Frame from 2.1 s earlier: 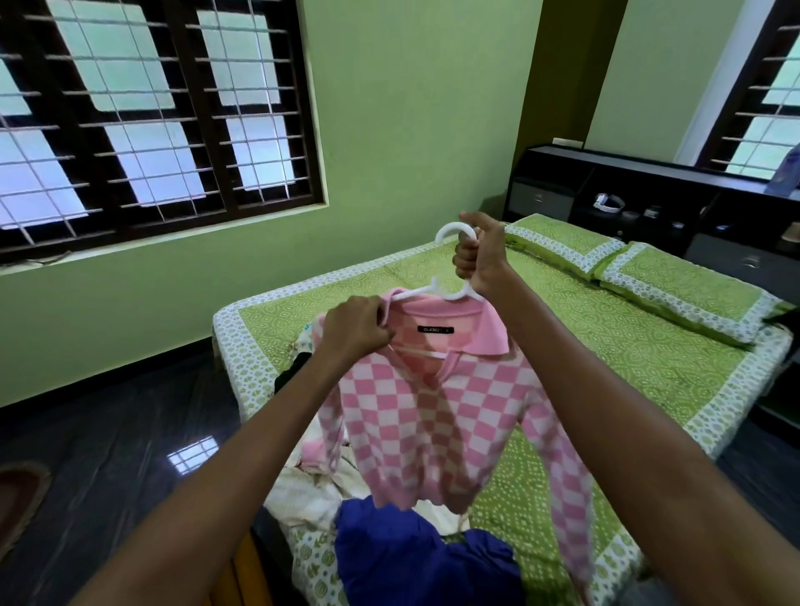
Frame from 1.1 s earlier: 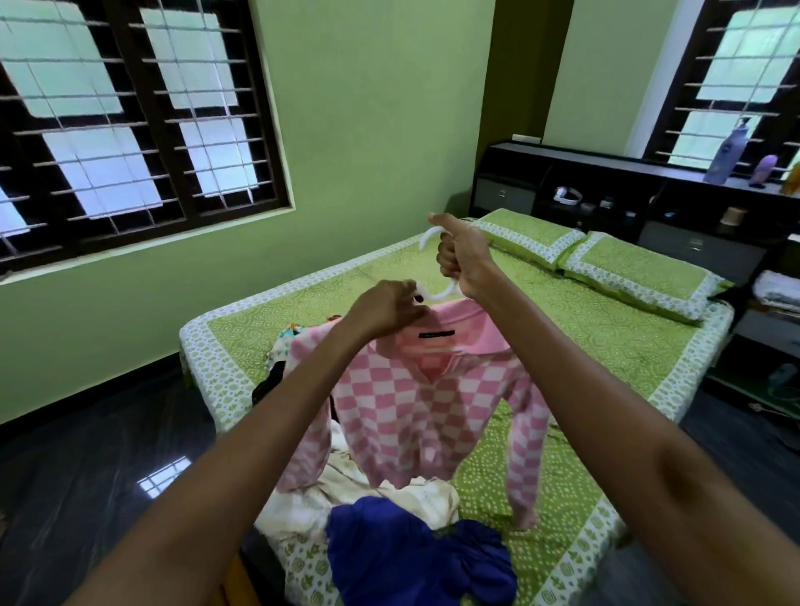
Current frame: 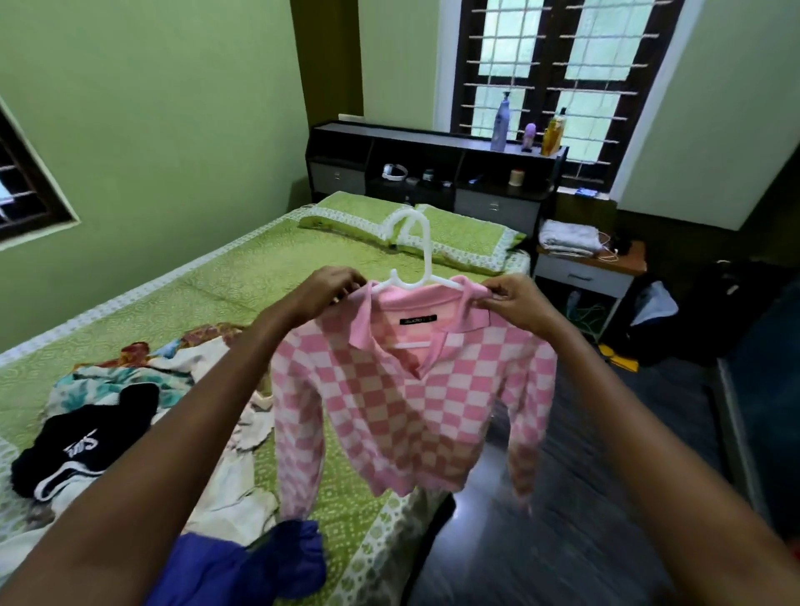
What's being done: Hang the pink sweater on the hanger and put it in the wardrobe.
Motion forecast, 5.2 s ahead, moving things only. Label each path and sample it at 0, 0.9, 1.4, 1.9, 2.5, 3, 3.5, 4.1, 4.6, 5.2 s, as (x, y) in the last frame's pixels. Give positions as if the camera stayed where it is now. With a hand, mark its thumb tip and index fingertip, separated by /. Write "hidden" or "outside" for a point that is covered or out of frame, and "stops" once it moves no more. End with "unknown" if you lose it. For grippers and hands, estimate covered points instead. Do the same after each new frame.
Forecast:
pink checkered sweater: (412, 387) (597, 306) (660, 271) (740, 253) outside outside outside outside outside (772, 228)
white plastic hanger: (422, 279) (631, 239) (711, 230) outside outside outside outside outside outside outside
teal wardrobe door with wheel handle: (769, 400) (769, 400) (769, 400) (769, 400) (769, 400) (769, 400) outside outside outside outside
left hand: (359, 283)/(368, 289) (578, 243)/(565, 247) (656, 222)/(653, 219) (754, 208)/(752, 205) outside outside outside outside outside outside
right hand: (473, 306)/(477, 307) (675, 269)/(670, 274) (742, 261)/(737, 261) outside outside outside outside outside outside outside

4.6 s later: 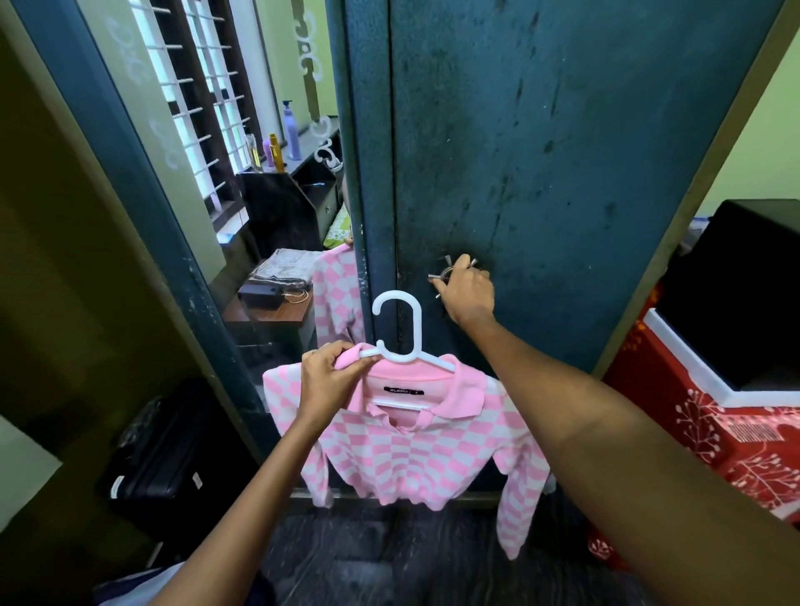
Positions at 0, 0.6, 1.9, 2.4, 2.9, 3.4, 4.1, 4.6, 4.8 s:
pink checkered sweater: (402, 440) (448, 521) outside outside (527, 589) (499, 414) (511, 340) (519, 348) (514, 374)
white plastic hanger: (409, 356) (457, 422) (542, 566) (581, 498) (538, 400) (524, 286) (535, 220) (539, 235) (531, 243)
teal wardrobe door with wheel handle: (544, 219) (535, 249) outside outside stops
teal wardrobe door with mirror: (256, 212) (256, 212) (256, 212) (256, 212) (256, 212) (256, 212) (244, 180) (252, 205) (250, 222)
left hand: (374, 356)/(362, 358) (418, 420)/(411, 417) (497, 584)/(476, 567) (531, 514)/(507, 505) (496, 414)/(479, 423) (488, 289)/(462, 308) (453, 227)/(428, 217) (412, 251)/(405, 243) (400, 278)/(394, 265)
right hand: (434, 277)/(461, 271) (460, 319)/(488, 309) outside (759, 565)/(775, 493) (607, 424)/(601, 417) (535, 298)/(549, 302) (547, 221)/(558, 233) (549, 236)/(558, 239) (539, 248)/(553, 252)

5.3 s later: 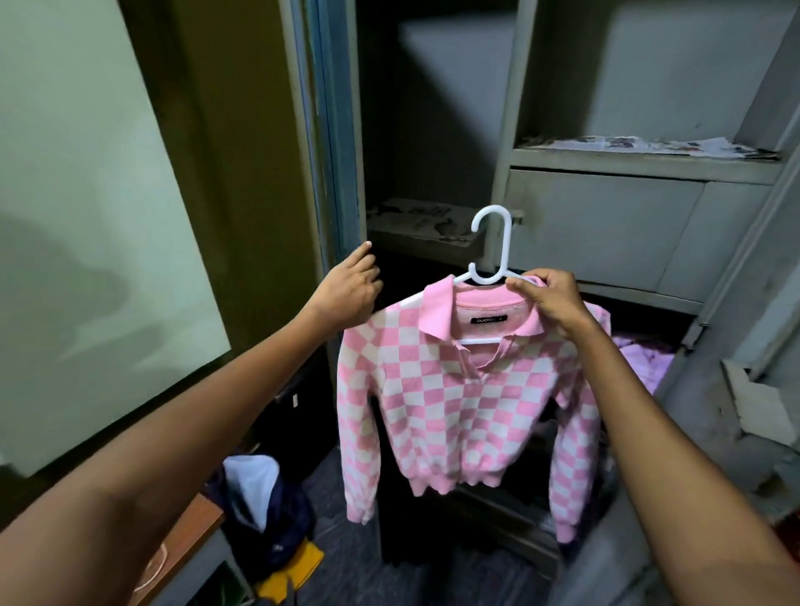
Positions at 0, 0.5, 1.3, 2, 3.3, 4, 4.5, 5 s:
pink checkered sweater: (465, 394) (390, 382) (398, 368) (465, 349) (599, 203) (630, 178) (654, 138) outside
white plastic hanger: (495, 277) (403, 273) (404, 263) (489, 241) (644, 33) outside outside outside
teal wardrobe door with mirror: (331, 225) (260, 233) (223, 237) (223, 237) (223, 237) hidden hidden hidden
left hand: (372, 295)/(364, 291) (261, 318)/(245, 294) (333, 288)/(322, 268) (438, 252)/(431, 254) (592, 61)/(589, 64) outside/(648, 1) outside outside
right hand: (503, 282)/(513, 286) (412, 278)/(420, 280) (411, 266)/(421, 269) (502, 249)/(511, 254) (738, 72)/(765, 56) outside outside outside

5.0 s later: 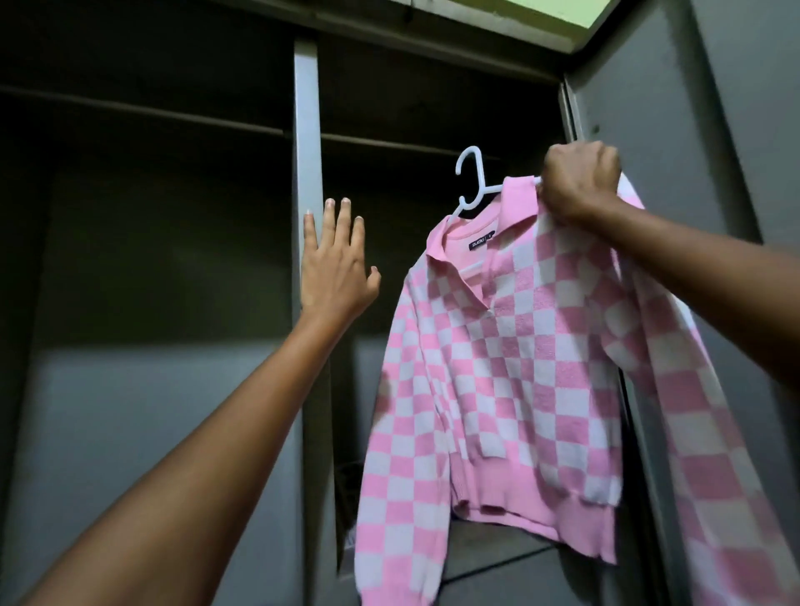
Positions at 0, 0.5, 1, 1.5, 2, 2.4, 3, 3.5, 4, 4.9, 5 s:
pink checkered sweater: (519, 356) (500, 303) (477, 300) (489, 309) (514, 309) (515, 302) (515, 312) (525, 303) (524, 299) (555, 306) (555, 306)
white plastic hanger: (480, 195) (489, 167) (476, 175) (487, 187) (494, 189) stops
left hand: (376, 259)/(356, 205) (372, 262)/(345, 239) (382, 267)/(342, 246) (381, 271)/(339, 248) (385, 270)/(345, 221) (376, 266)/(352, 207) (381, 288)/(355, 250) (376, 292)/(342, 287) (374, 295)/(335, 307) (474, 368)/(444, 360) (478, 368)/(447, 362)
right hand: (561, 175)/(564, 173) (554, 149)/(543, 153) (523, 159)/(514, 164) (533, 180)/(528, 182) (541, 180)/(536, 182) (536, 199)/(550, 180) (541, 486)/(555, 486) (511, 405)/(506, 406) (546, 413)/(540, 418) (573, 337)/(559, 357) (588, 339)/(568, 359)

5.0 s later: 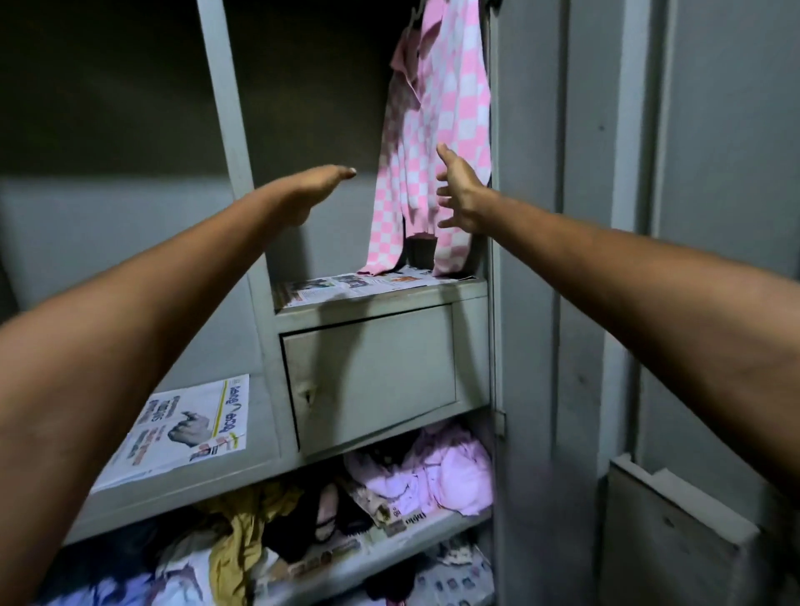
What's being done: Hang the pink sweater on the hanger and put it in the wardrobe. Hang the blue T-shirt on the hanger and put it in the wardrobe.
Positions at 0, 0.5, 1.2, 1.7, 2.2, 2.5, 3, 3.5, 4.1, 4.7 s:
left hand: (356, 170)/(343, 171) (393, 339)/(375, 356) outside outside outside outside outside unknown
right hand: (438, 148)/(437, 173) (482, 300)/(457, 338) outside outside unknown

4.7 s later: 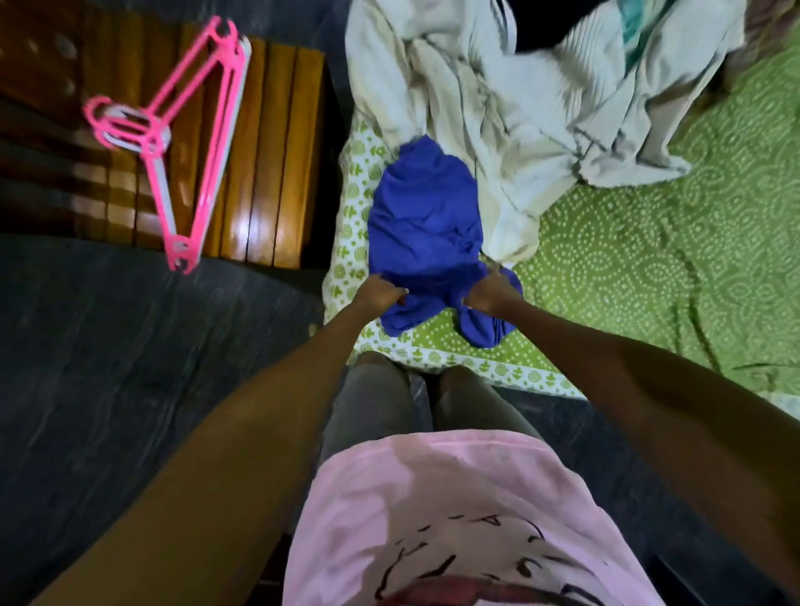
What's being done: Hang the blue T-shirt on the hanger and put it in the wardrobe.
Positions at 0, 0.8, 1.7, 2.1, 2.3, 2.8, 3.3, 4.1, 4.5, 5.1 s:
blue Cambridge T-shirt: (428, 237) (440, 235) (450, 166) (474, 172) (461, 182) (433, 232) (426, 215) stops
pink plastic hanger: (185, 137) (185, 137) (185, 137) (185, 137) (185, 137) (185, 137) (185, 137) (169, 138) (165, 125) (374, 140)
left hand: (405, 293)/(396, 294) (420, 264)/(428, 259) (309, 115)/(294, 86) (337, 75)/(342, 60) (356, 86)/(353, 101) (355, 246)/(344, 246) (284, 202)/(265, 185) (158, 207)/(152, 202) (136, 192)/(131, 179) (296, 191)/(294, 187)
right hand: (464, 296)/(479, 312) (465, 296)/(464, 273) (596, 74)/(611, 65) (643, 166)/(594, 151) (630, 125)/(615, 88) (529, 187)/(533, 170) (413, 180)/(407, 140) (195, 179)/(204, 194) (191, 176)/(189, 182) (353, 124)/(369, 92)

